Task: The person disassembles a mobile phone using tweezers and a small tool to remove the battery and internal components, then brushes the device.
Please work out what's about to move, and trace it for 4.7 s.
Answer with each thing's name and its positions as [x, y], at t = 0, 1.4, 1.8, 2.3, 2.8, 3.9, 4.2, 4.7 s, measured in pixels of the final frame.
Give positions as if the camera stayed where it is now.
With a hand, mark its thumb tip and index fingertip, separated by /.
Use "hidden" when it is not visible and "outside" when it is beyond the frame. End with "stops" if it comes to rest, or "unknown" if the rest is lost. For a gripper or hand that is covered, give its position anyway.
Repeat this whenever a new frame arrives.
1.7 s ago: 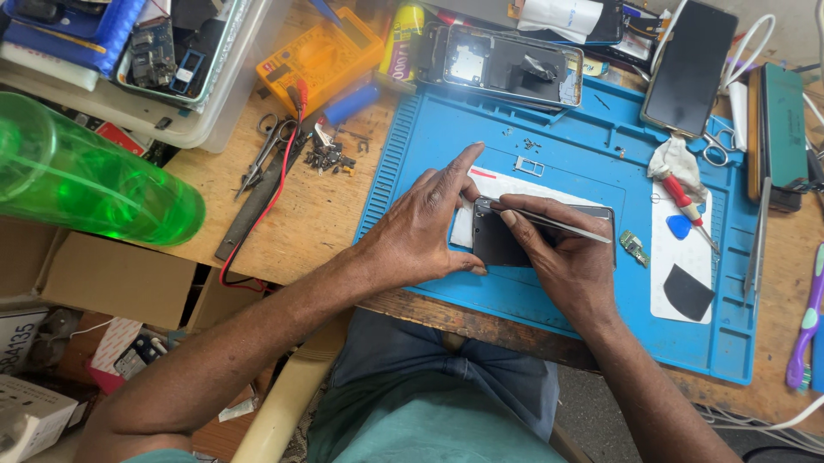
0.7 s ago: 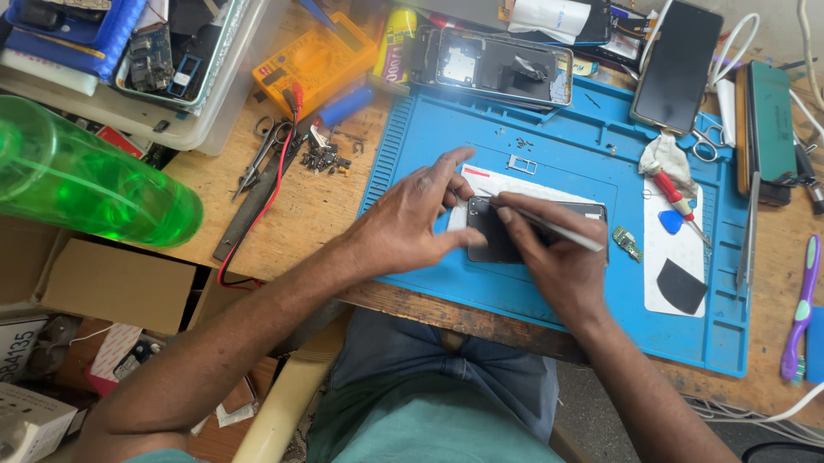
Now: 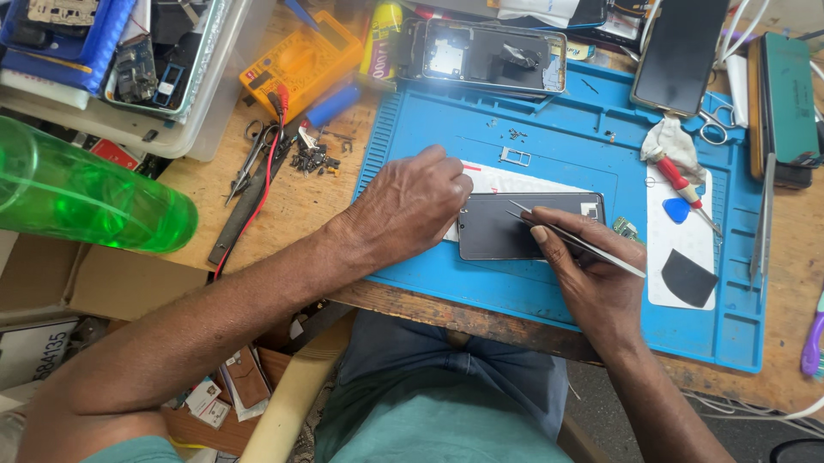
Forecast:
silver tweezers: [577, 240] [573, 242] [538, 243] [524, 248] [522, 247] [533, 246] [535, 241] [542, 241]
left hand: [451, 194]/[442, 199] [447, 217]/[456, 145] [474, 273]/[469, 175] [476, 275]/[468, 176] [475, 272]/[465, 181] [476, 271]/[461, 192] stops
right hand: [538, 234]/[537, 212] [532, 234]/[533, 206] [500, 228]/[501, 202] [493, 236]/[490, 210] [492, 234]/[488, 208] [494, 228]/[492, 207] [498, 223]/[497, 205] [505, 220]/[503, 204]

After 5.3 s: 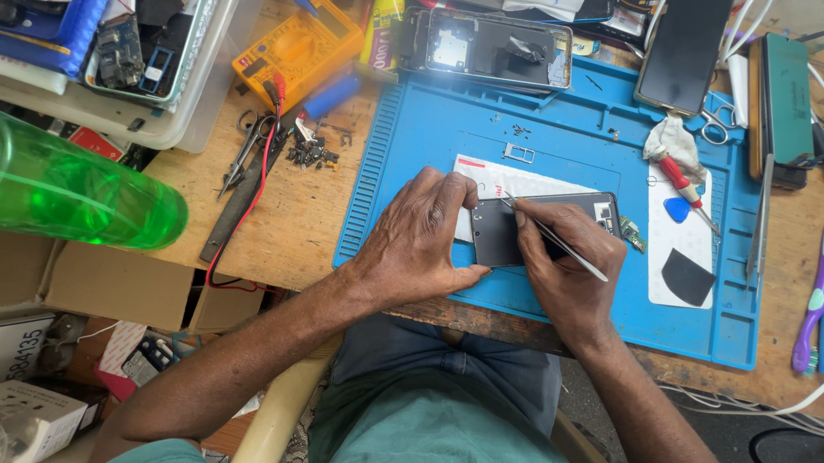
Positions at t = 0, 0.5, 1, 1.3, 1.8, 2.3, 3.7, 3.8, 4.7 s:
black phone display panel: [546, 229] [545, 231] [532, 247] [535, 249] stops
silver tweezers: [556, 239] [563, 240] [608, 222] [589, 228] [585, 228] [589, 226] [579, 201] [588, 213] [580, 209]
left hand: [482, 271]/[468, 202] [481, 272]/[467, 202] [472, 262]/[495, 194] [487, 259]/[523, 226] stops
right hand: [520, 217]/[520, 202] [520, 217]/[518, 202] [563, 212]/[557, 193] [549, 213]/[547, 196] [545, 217]/[544, 197] [545, 217]/[539, 197] [537, 196]/[532, 182] [541, 198]/[536, 183] [528, 198]/[522, 181]

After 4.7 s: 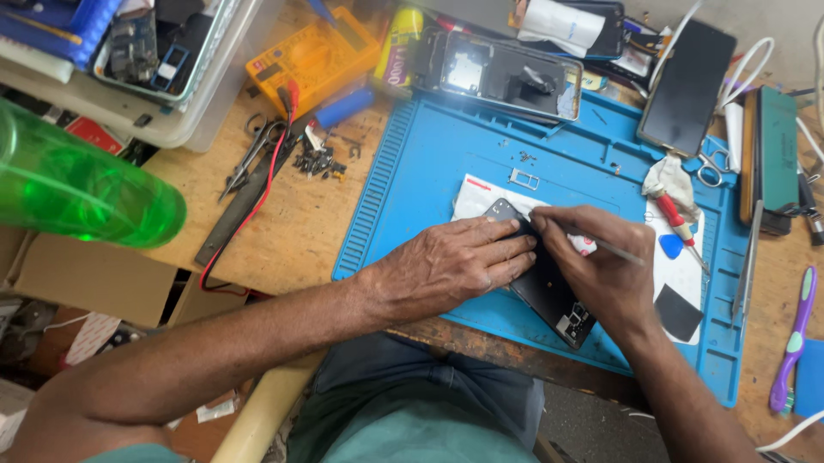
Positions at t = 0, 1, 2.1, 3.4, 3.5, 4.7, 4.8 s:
black phone display panel: [541, 274] [545, 273] [541, 273] [539, 261] [550, 258] [512, 262] [510, 263]
silver tweezers: [586, 237] [593, 244] [599, 253] [594, 293] [610, 286] [572, 255] [550, 243]
left hand: [494, 275]/[527, 248] [494, 274]/[531, 249] [492, 272]/[530, 246] [487, 270]/[537, 185] [499, 259]/[543, 168] [496, 355]/[517, 276] [501, 361]/[521, 276]
right hand: [535, 221]/[531, 204] [549, 227]/[544, 212] [549, 230]/[545, 213] [541, 324]/[577, 277] [553, 317]/[590, 267] [563, 234]/[538, 212] [526, 226]/[511, 211]

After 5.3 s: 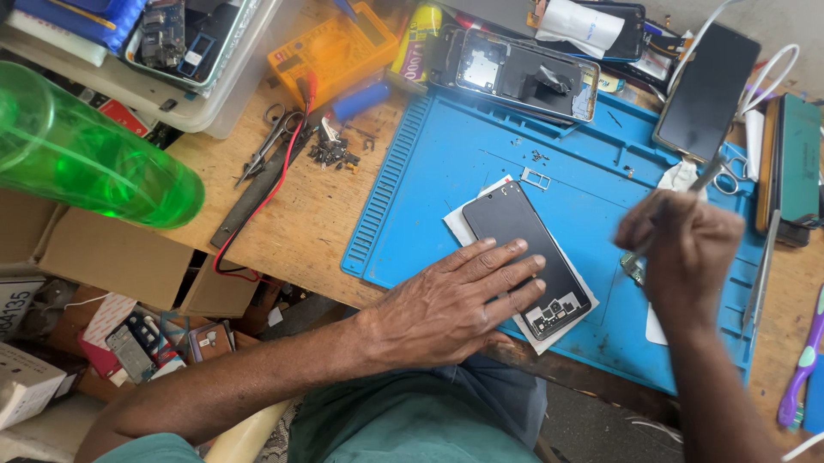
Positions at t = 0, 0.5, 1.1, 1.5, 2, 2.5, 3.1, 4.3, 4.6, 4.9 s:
black phone display panel: [527, 257] [526, 254] [556, 235] [531, 237] [545, 236] [571, 236] [571, 236] [545, 234] stops
silver tweezers: [682, 206] [641, 252] stops
purple toothbrush: [805, 360] [805, 360] [805, 360] [805, 360] [805, 360] outside [606, 347] [610, 265] [628, 278] [621, 270]
white paper sleeve with red mark: [518, 273] [518, 273] [558, 276] [561, 263] [569, 274] stops
left hand: [504, 342]/[537, 286] [518, 318]/[506, 236] [544, 309]/[554, 183] [478, 275]/[559, 217] [534, 271]/[568, 215] [551, 276]/[589, 229] [594, 405]/[586, 358] [540, 271]/[571, 236] stops
right hand: [633, 184]/[615, 215] [554, 283]/[565, 236] [552, 264]/[624, 210] [678, 295]/[685, 277] outside outside [615, 377]/[625, 346] [626, 325]/[624, 271] [642, 345]/[635, 293] [642, 335]/[631, 288]

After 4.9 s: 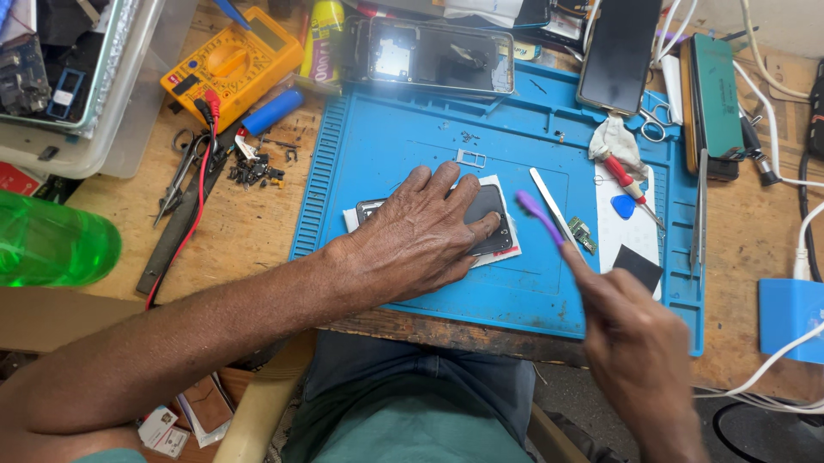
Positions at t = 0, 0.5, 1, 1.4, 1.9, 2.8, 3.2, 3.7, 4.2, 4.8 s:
purple toothbrush: [554, 234] [563, 254] [692, 263] [641, 264] [539, 235] [517, 234] [509, 218] [506, 231] [537, 267] [531, 237]
left hand: [466, 257]/[488, 215] [462, 258]/[487, 217] [469, 273]/[490, 220] [469, 268]/[499, 216] [469, 269]/[499, 216] [471, 265]/[502, 208] [465, 268]/[498, 203] stops
right hand: [579, 296]/[560, 252] [602, 305]/[595, 267] [668, 301]/[687, 259] [628, 282]/[634, 243] [554, 290]/[548, 230] [548, 288]/[524, 216] [552, 293]/[525, 218] [560, 303]/[525, 234] [575, 318]/[554, 255] [563, 311]/[550, 243]

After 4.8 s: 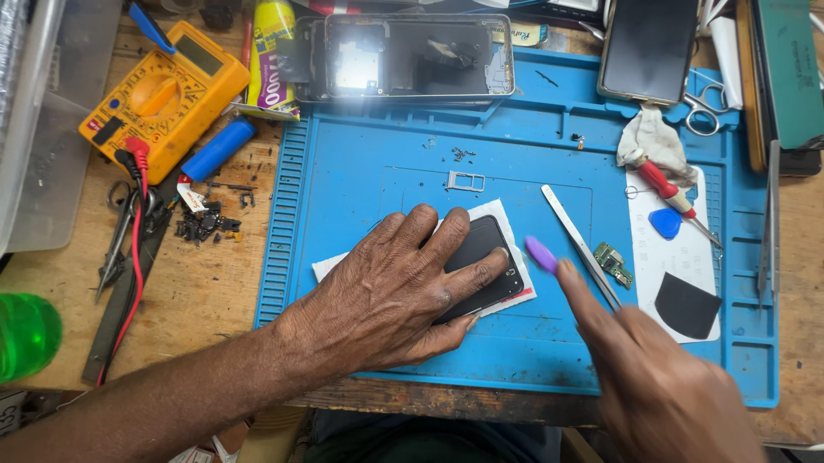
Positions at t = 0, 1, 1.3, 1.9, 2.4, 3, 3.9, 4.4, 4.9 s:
black phone display panel: [463, 268] [463, 266] [464, 265] [463, 264] [461, 267] [459, 268] [457, 265] [459, 269] [439, 285]
purple toothbrush: [546, 260] [523, 249] [562, 274] [529, 270] [522, 271] [520, 280] [512, 279] [563, 183] [721, 291]
left hand: [465, 329]/[496, 257] [468, 321]/[497, 257] [468, 318]/[496, 256] [468, 316]/[496, 254] [470, 315]/[497, 254] [469, 317]/[500, 254] [467, 313]/[490, 250] [469, 315]/[492, 254] [444, 336]/[449, 239]
right hand: [585, 357]/[566, 279] [581, 333]/[558, 260] [596, 339]/[582, 271] [563, 338]/[537, 256] [561, 341]/[535, 260] [564, 347]/[534, 266] [556, 343]/[530, 270] [580, 256]/[575, 187] [587, 339]/[588, 304]

